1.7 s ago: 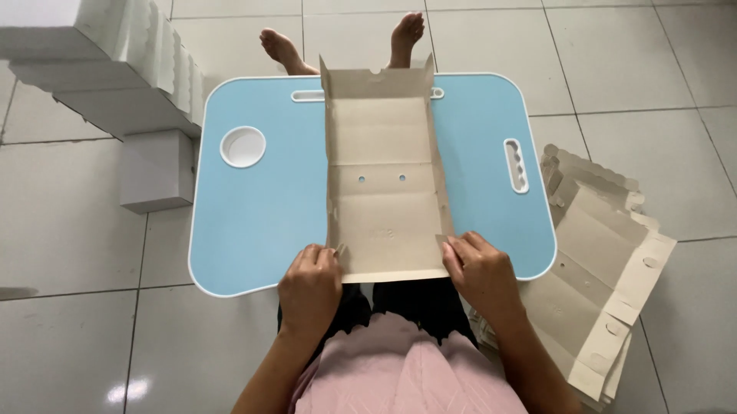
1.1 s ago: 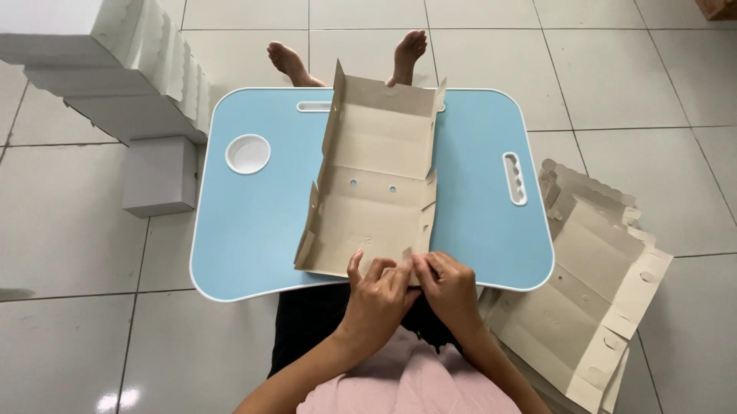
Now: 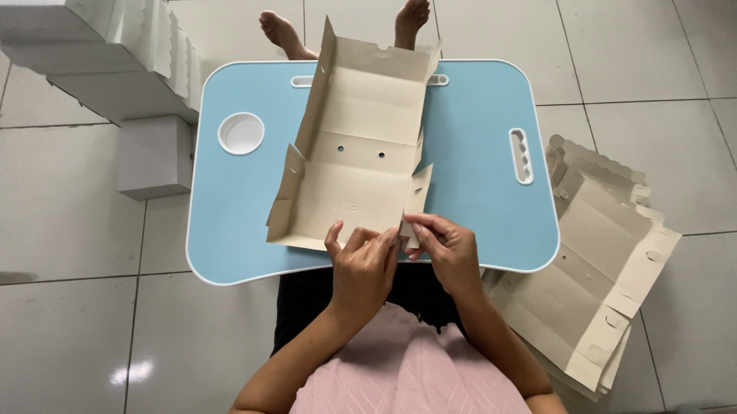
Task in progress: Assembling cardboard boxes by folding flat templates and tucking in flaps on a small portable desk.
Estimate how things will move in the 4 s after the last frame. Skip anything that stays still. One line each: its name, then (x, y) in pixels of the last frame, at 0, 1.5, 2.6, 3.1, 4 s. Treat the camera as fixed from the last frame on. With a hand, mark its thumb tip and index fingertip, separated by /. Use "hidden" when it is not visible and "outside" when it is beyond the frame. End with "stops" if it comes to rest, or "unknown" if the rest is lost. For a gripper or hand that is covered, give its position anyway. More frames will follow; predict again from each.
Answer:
white folding cardboard box with brown interior: (358, 149) (408, 151) (383, 152) (380, 137) (371, 135)
left hand: (395, 243)/(397, 230) (388, 238)/(377, 204) (460, 128)/(446, 116) (412, 115)/(433, 95) (421, 151)/(431, 127)
right hand: (417, 227)/(409, 217) (416, 246)/(416, 230) (443, 162)/(453, 180) (452, 138)/(463, 160) (432, 142)/(435, 153)

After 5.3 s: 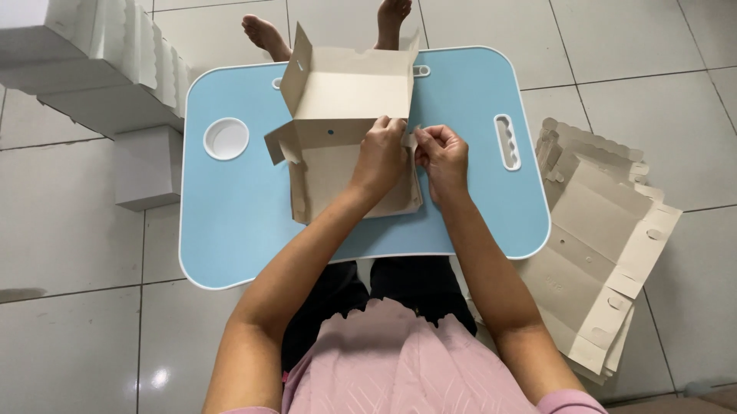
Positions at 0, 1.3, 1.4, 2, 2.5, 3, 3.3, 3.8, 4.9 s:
white folding cardboard box with brown interior: (350, 131) (347, 130) (344, 132) (358, 136) (354, 135) (357, 130) (349, 136) (354, 138) (332, 122)
left hand: (392, 147)/(404, 135) (285, 177)/(284, 172) (285, 178)/(286, 173) (309, 180)/(305, 173) (310, 177)/(304, 171) (303, 165)/(304, 169) (249, 133)/(253, 134) (297, 105)/(297, 111) (398, 117)/(371, 107)
right hand: (417, 129)/(418, 136) (279, 128)/(281, 142) (284, 121)/(287, 137) (335, 174)/(324, 143) (332, 177)/(312, 158) (319, 189)/(306, 170) (427, 88)/(411, 77) (396, 82)/(390, 92) (371, 108)/(421, 47)

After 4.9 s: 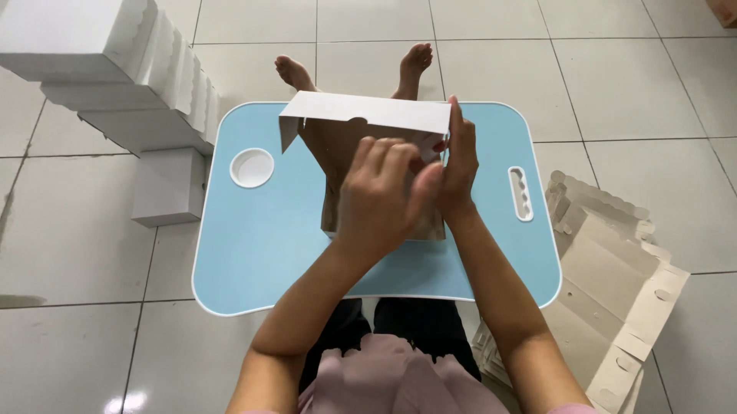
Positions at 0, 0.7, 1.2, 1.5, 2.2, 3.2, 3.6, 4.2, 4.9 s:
white folding cardboard box with brown interior: (374, 167) (373, 148) (366, 146) (366, 148) (362, 146) (403, 153) (405, 166) (390, 157) (388, 151)
left hand: (443, 171)/(418, 159) (379, 121)/(406, 110) (418, 134)/(428, 126) (420, 140)/(420, 127) (419, 142)/(424, 131) (372, 153)/(320, 94) (380, 160)/(335, 114) (338, 150)/(330, 134) (336, 151)/(335, 152)
right hand: (407, 155)/(459, 108) (430, 143)/(434, 123) (439, 131)/(432, 132) (433, 132)/(430, 135) (425, 141)/(434, 138) (469, 109)/(477, 105) (335, 176)/(359, 146) (378, 126)/(381, 119) (354, 154)/(354, 151)

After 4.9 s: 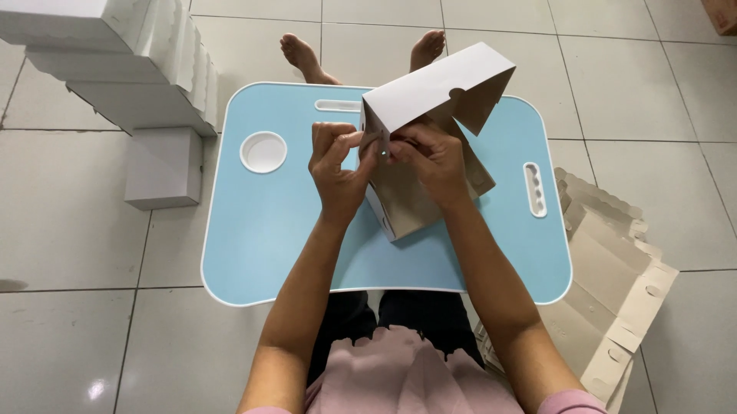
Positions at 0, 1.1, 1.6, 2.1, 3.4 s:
white folding cardboard box with brown interior: (428, 140) (423, 136) (409, 132) (408, 167) (361, 168)
left hand: (374, 137)/(373, 139) (378, 139)/(344, 94) (341, 128)/(339, 120) (331, 153)/(349, 126) (331, 181)/(292, 153)
right hand: (390, 142)/(389, 139) (494, 147)/(491, 150) (472, 116)/(469, 123) (457, 148)/(451, 125) (417, 168)/(410, 143)

